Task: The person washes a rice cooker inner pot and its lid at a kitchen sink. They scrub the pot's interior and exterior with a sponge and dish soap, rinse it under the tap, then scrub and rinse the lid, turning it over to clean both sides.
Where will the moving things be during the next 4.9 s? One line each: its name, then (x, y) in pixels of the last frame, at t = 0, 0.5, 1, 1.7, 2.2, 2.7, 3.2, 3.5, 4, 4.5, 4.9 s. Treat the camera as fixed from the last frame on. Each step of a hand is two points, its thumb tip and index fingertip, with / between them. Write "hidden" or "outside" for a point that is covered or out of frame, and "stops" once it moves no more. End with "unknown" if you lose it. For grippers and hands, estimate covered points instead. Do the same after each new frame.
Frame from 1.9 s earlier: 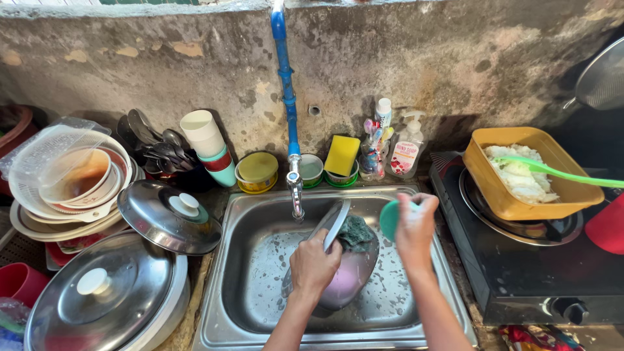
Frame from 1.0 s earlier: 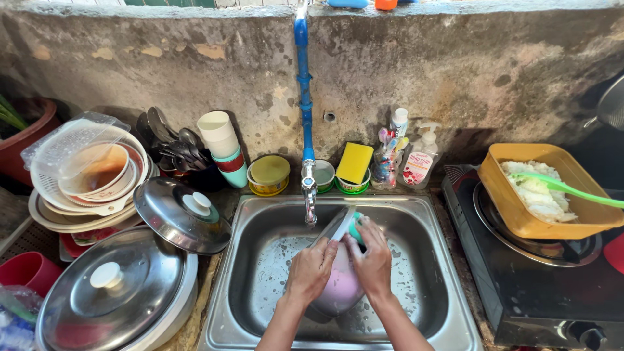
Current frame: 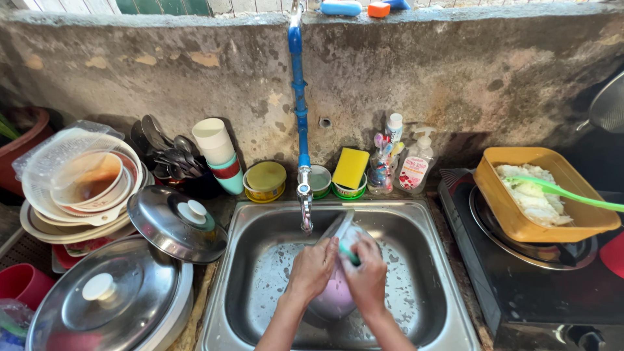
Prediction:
metal rice cooker inner pot: (336, 270) (338, 274) (346, 268) (339, 274) (343, 269) (350, 270) (354, 267) (351, 268) (345, 268) (350, 274) (349, 267)
green sponge with scouring pad: (348, 252) (355, 245) (364, 228) (355, 253) (361, 233) (379, 239) (392, 249) (392, 254) (391, 250) (363, 251) (361, 240)
left hand: (336, 238)/(332, 254) (339, 237)/(336, 254) (345, 238)/(334, 250) (342, 238)/(340, 248) (338, 245)/(336, 254) (342, 245)/(338, 257) (345, 243)/(336, 254) (341, 247)/(336, 249) (330, 257)/(330, 251) (345, 270)/(345, 255) (332, 257)/(326, 261)
right hand: (346, 247)/(357, 242) (351, 251)/(363, 237) (351, 238)/(365, 239) (349, 262)/(365, 237) (353, 239)/(363, 224) (367, 249)/(375, 242) (385, 253)/(393, 250) (382, 259)/(388, 259) (387, 245)/(391, 249) (352, 256)/(369, 244) (355, 245)/(368, 233)

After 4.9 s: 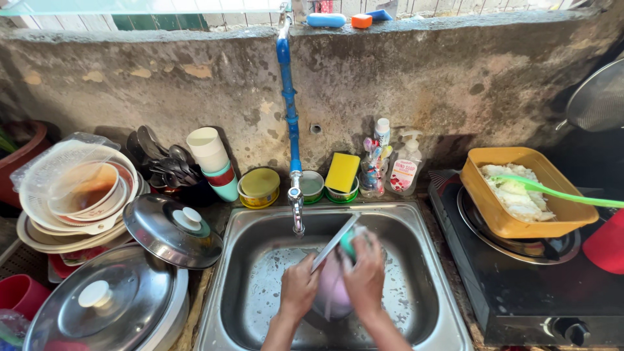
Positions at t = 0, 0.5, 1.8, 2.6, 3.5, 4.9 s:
green sponge with scouring pad: (349, 244) (347, 255) (372, 234) (375, 258) (389, 245) (366, 229)
left hand: (322, 261)/(316, 265) (330, 263)/(327, 265) (336, 252)/(333, 256) (337, 250)/(336, 253) (330, 259)/(328, 261) (329, 262)/(329, 263)
right hand: (343, 248)/(355, 236) (341, 255)/(352, 244) (365, 235)/(376, 225) (370, 271)/(383, 251) (379, 242)/(385, 248) (358, 230)/(367, 233)

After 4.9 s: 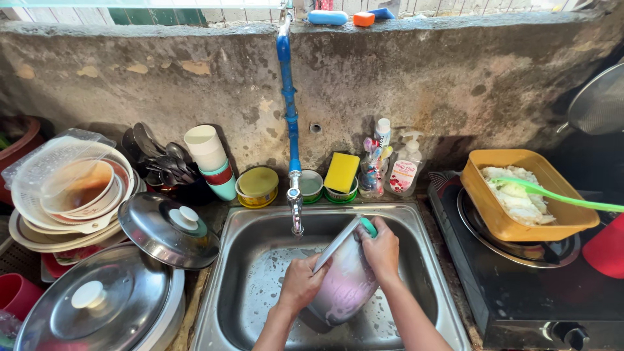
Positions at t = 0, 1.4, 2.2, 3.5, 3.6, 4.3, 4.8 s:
green sponge with scouring pad: (368, 228) (352, 247) (360, 245) (372, 236) (359, 253) (381, 244) (385, 251)
left hand: (331, 261)/(330, 262) (330, 259)/(324, 265) (336, 261)/(334, 264) (340, 256)/(337, 263) stops
right hand: (359, 230)/(368, 232) (346, 247)/(357, 238) (351, 251)/(362, 238) (363, 239)/(373, 230) (356, 253)/(370, 240) (376, 255)/(383, 243) (378, 257)/(385, 247)

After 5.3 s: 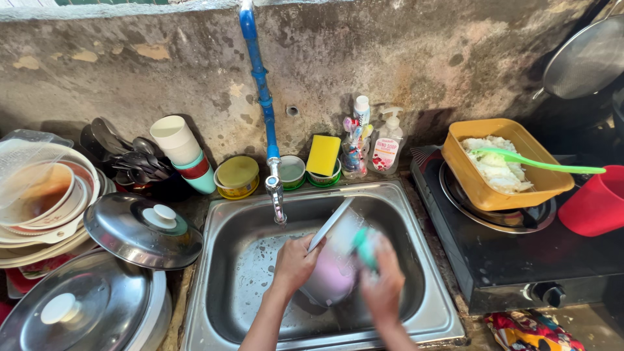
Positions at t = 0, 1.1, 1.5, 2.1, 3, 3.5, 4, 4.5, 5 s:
green sponge with scouring pad: (365, 248) (356, 228) (345, 220) (331, 240) (330, 240) (333, 233) (330, 238) (333, 237) (340, 239)
left hand: (323, 240)/(324, 242) (323, 246)/(319, 253) (321, 248)/(320, 252) (312, 250)/(308, 251) (316, 245)/(317, 240) (317, 245)/(317, 244) stops
right hand: (367, 262)/(375, 236) (349, 234)/(361, 224) (337, 229)/(351, 215) (326, 244)/(337, 232) (324, 243)/(337, 235) (326, 236)/(338, 229) (325, 245)/(334, 234) (328, 242)/(341, 230) (339, 247)/(348, 233)

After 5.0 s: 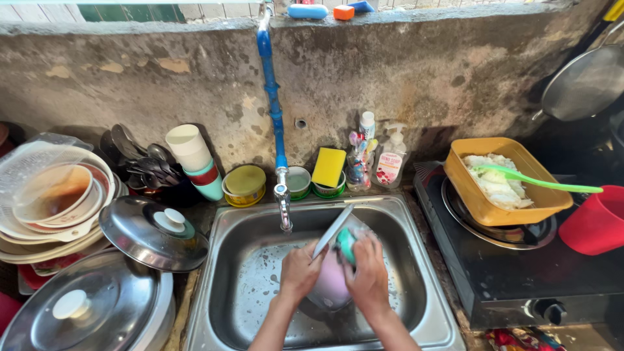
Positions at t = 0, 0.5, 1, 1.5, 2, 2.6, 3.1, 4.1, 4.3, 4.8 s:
green sponge with scouring pad: (346, 245) (365, 248) (381, 249) (365, 232) (344, 230) (332, 246) (363, 219) (328, 216) (355, 196) (355, 218)
left hand: (326, 247)/(327, 248) (331, 248)/(329, 253) (325, 250)/(325, 254) (307, 273)/(303, 275) (317, 255)/(312, 258) (311, 237)/(315, 256) (330, 255)/(322, 249) (320, 251)/(313, 260) (321, 256)/(319, 259) (323, 253)/(320, 258)
right hand: (346, 253)/(354, 240) (362, 255)/(372, 240) (377, 252)/(385, 245) (354, 238)/(366, 223) (337, 237)/(345, 225) (332, 250)/(338, 236) (352, 220)/(362, 205) (322, 224)/(320, 218) (354, 186)/(353, 193) (345, 220)/(358, 223)

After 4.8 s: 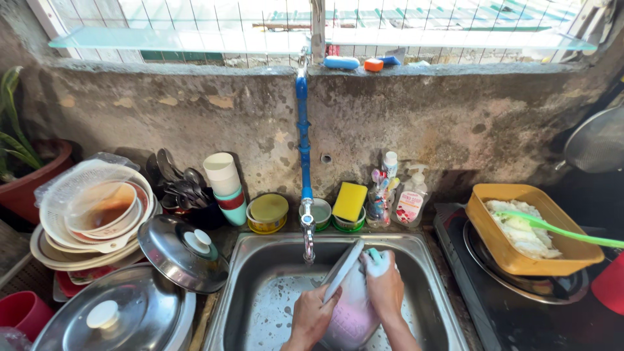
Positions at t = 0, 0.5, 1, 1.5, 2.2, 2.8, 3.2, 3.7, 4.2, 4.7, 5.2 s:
green sponge with scouring pad: (373, 256) (372, 256) (368, 260) (363, 263) (387, 270) (376, 278) (389, 277) (380, 261) (373, 252) (368, 252) (363, 254)
left hand: (340, 290)/(337, 295) (339, 289)/(337, 290) (339, 288)/(336, 292) (340, 288)/(339, 288) (344, 287)/(341, 288) (343, 281)/(341, 283) (339, 285)/(336, 291) (313, 295)/(307, 296) (334, 286)/(330, 290) (335, 284)/(331, 287) (338, 281)/(335, 285)
right hand: (363, 257)/(376, 262) (364, 260)/(376, 261) (360, 263)/(375, 261) (355, 266)/(370, 254) (381, 274)/(390, 275) (363, 287)/(393, 271) (382, 274)/(390, 271) (368, 262)/(379, 257) (364, 261)/(372, 257) (360, 259)/(373, 250) (357, 266)/(366, 254)

